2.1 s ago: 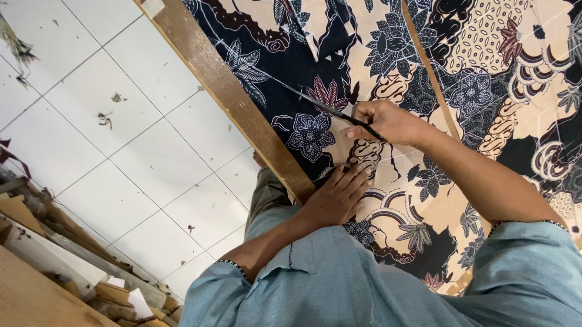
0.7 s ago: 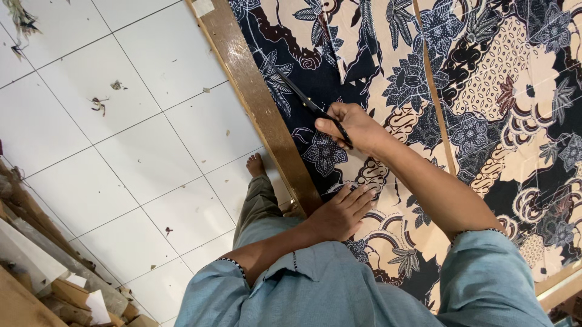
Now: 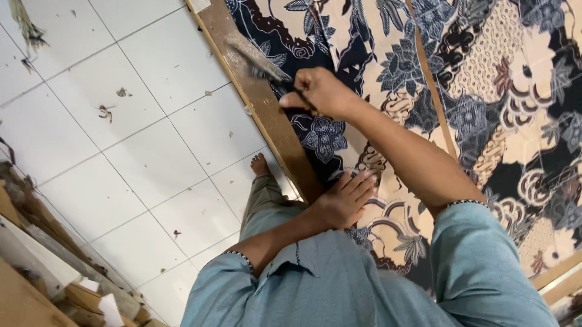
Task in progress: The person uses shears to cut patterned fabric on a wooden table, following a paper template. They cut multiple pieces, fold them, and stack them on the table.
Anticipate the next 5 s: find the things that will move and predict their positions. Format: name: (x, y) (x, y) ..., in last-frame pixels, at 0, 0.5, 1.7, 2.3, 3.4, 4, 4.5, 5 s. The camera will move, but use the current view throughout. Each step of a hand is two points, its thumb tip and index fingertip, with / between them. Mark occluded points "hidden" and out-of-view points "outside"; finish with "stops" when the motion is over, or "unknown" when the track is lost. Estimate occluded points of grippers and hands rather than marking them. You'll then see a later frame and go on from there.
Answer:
black metal shears: (280, 79) (392, 115) (337, 220) (356, 257) (453, 249) (342, 165) (345, 204) (344, 201)
curved batik offcut with blue flower: (327, 150) (327, 150) (327, 150) (363, 113) (319, 135) (373, 217) (355, 158) (364, 118)
small cream and brown batik offcut: hidden (478, 251) (478, 251) (478, 251) (461, 276) (360, 182) (325, 116) (319, 58)
left hand: (365, 212)/(374, 187) (342, 157)/(340, 123) (329, 140)/(324, 107) (329, 117)/(326, 85) (273, 107)/(276, 98) (326, 195)/(328, 196) (312, 128)/(307, 133) (322, 81)/(320, 85)
right hand: (281, 103)/(305, 101) (387, 141)/(394, 140) (329, 237)/(327, 240) (342, 259)/(341, 266) (434, 261)/(439, 260) (317, 199)/(329, 193) (341, 212)/(328, 212) (337, 212)/(322, 208)

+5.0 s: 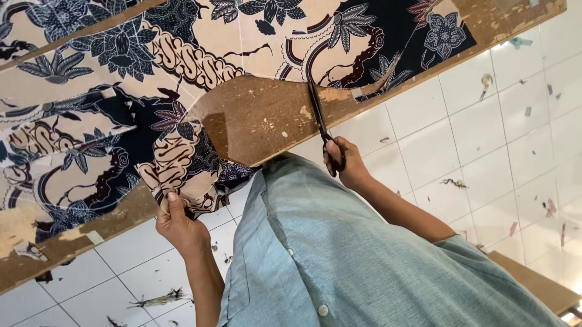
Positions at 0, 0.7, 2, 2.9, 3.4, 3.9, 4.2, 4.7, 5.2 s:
black metal shears: (323, 127) (321, 136) (325, 138) (330, 151) (328, 137) (314, 124) (313, 120) (312, 109) (312, 94)
curved batik offcut with blue flower: (189, 171) (191, 161) outside (10, 272) stops
left hand: (172, 195)/(178, 193) (174, 182)/(179, 182) outside (51, 240)/(22, 232) (286, 101)/(288, 81) (297, 96)/(300, 82) stops
right hand: (330, 142)/(327, 153) (323, 155)/(326, 159) (328, 159)/(332, 166) (333, 166)/(333, 173) (333, 150)/(333, 164) (313, 140)/(315, 148) (310, 135)/(314, 144) (311, 122)/(313, 133) (312, 108)/(315, 120)

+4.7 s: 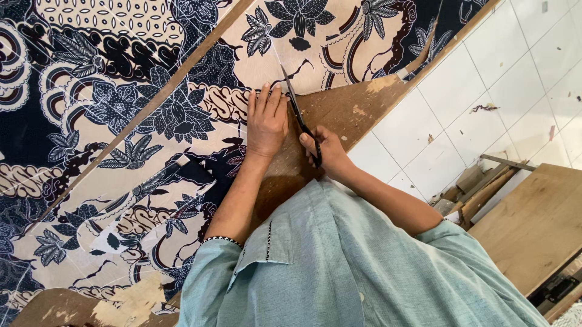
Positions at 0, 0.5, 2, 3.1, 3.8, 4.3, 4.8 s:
black metal shears: (300, 119) (287, 95) (262, 53) outside (386, 5) outside outside
cream and navy floral batik sleeve piece: (355, 32) (355, 32) (355, 32) (355, 32) (355, 32) (355, 32) (420, 25)
left hand: (284, 108)/(283, 97) (284, 107)/(285, 96) (283, 110)/(283, 92) (287, 105)/(285, 94) (282, 91)/(277, 82) (338, 34)/(342, 12) outside
right hand: (303, 134)/(307, 142) (300, 120)/(306, 129) (289, 97)/(294, 109) (318, 61)/(329, 68) (340, 82)/(352, 75) (459, 5)/(483, 5) (413, 77)/(428, 70)

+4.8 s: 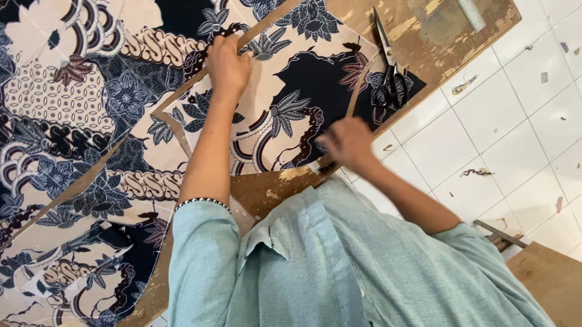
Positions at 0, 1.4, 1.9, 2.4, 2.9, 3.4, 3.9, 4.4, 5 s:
cream and navy floral batik sleeve piece: (282, 104) (304, 87) (282, 123) (274, 121) (271, 125) (278, 119) (285, 114) stops
left hand: (250, 56)/(238, 41) (227, 88)/(225, 84) (204, 93)/(212, 91) (236, 115)/(228, 105) (230, 120)/(226, 118) (243, 117)/(231, 103) (256, 128)/(249, 118) (249, 122)/(248, 121) (243, 118)/(243, 121)
right hand: (320, 141)/(335, 134) (379, 76)/(389, 76) (284, 219)/(281, 209) (306, 118)/(311, 98) (309, 105)/(315, 94) (311, 86)/(312, 76) (317, 80)/(319, 75) (317, 85)/(317, 80) (315, 95)/(308, 85)

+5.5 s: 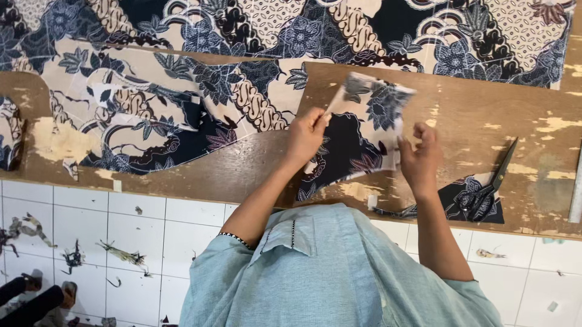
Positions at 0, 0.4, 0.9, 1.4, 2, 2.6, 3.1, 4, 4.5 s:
cream and navy floral batik sleeve piece: (356, 134) (393, 135) (353, 120) (359, 136) (360, 120) (357, 121) (352, 118) (376, 122) (396, 103)
left hand: (328, 117)/(326, 117) (366, 153)/(369, 144) (330, 162)/(332, 154) (298, 132)/(289, 119) (303, 133)/(297, 110) (305, 140)/(296, 134) (302, 125)/(292, 130) (321, 134)/(322, 126) (342, 133)/(344, 110)
right hand: (402, 137)/(416, 126) (424, 133)/(398, 116) (379, 140)/(382, 128) (382, 149)/(382, 140) (396, 132)/(393, 131) (396, 121)/(406, 108) (398, 124)/(398, 124) (420, 139)/(425, 131) (445, 120)/(452, 111)

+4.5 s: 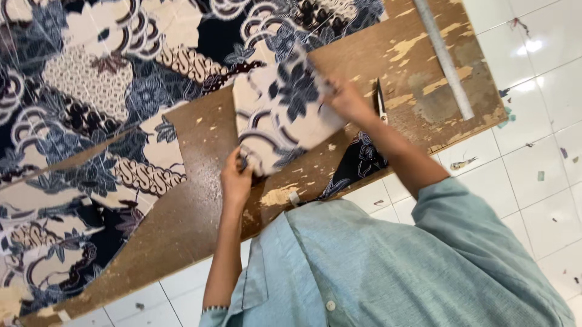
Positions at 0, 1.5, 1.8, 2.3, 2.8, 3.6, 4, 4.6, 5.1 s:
black metal shears: (382, 114) (382, 114) (379, 106) (375, 97) (294, 131) (196, 185) (207, 176) (203, 207) (185, 235)
cream and navy floral batik sleeve piece: (280, 109) outside outside outside hidden hidden hidden hidden hidden
long batik panel with curved edges: (64, 218) (64, 218) (64, 218) (64, 218) (90, 255) (52, 271) (52, 266) (44, 261) (29, 259)
left hand: (252, 166)/(240, 147) (266, 160)/(265, 148) (262, 167)/(259, 154) (256, 169)/(255, 161) (184, 215)/(170, 210) (167, 221)/(153, 205) (151, 228)/(137, 214) (151, 230)/(142, 218) (151, 222)/(144, 213)
right hand: (323, 100)/(323, 88) (368, 15)/outside (325, 84)/(327, 67) (377, 101)/(389, 93) (321, 132)/(312, 113) (238, 180)/(237, 171) (252, 180)/(248, 166) (239, 195)/(241, 196) (221, 228)/(228, 230)

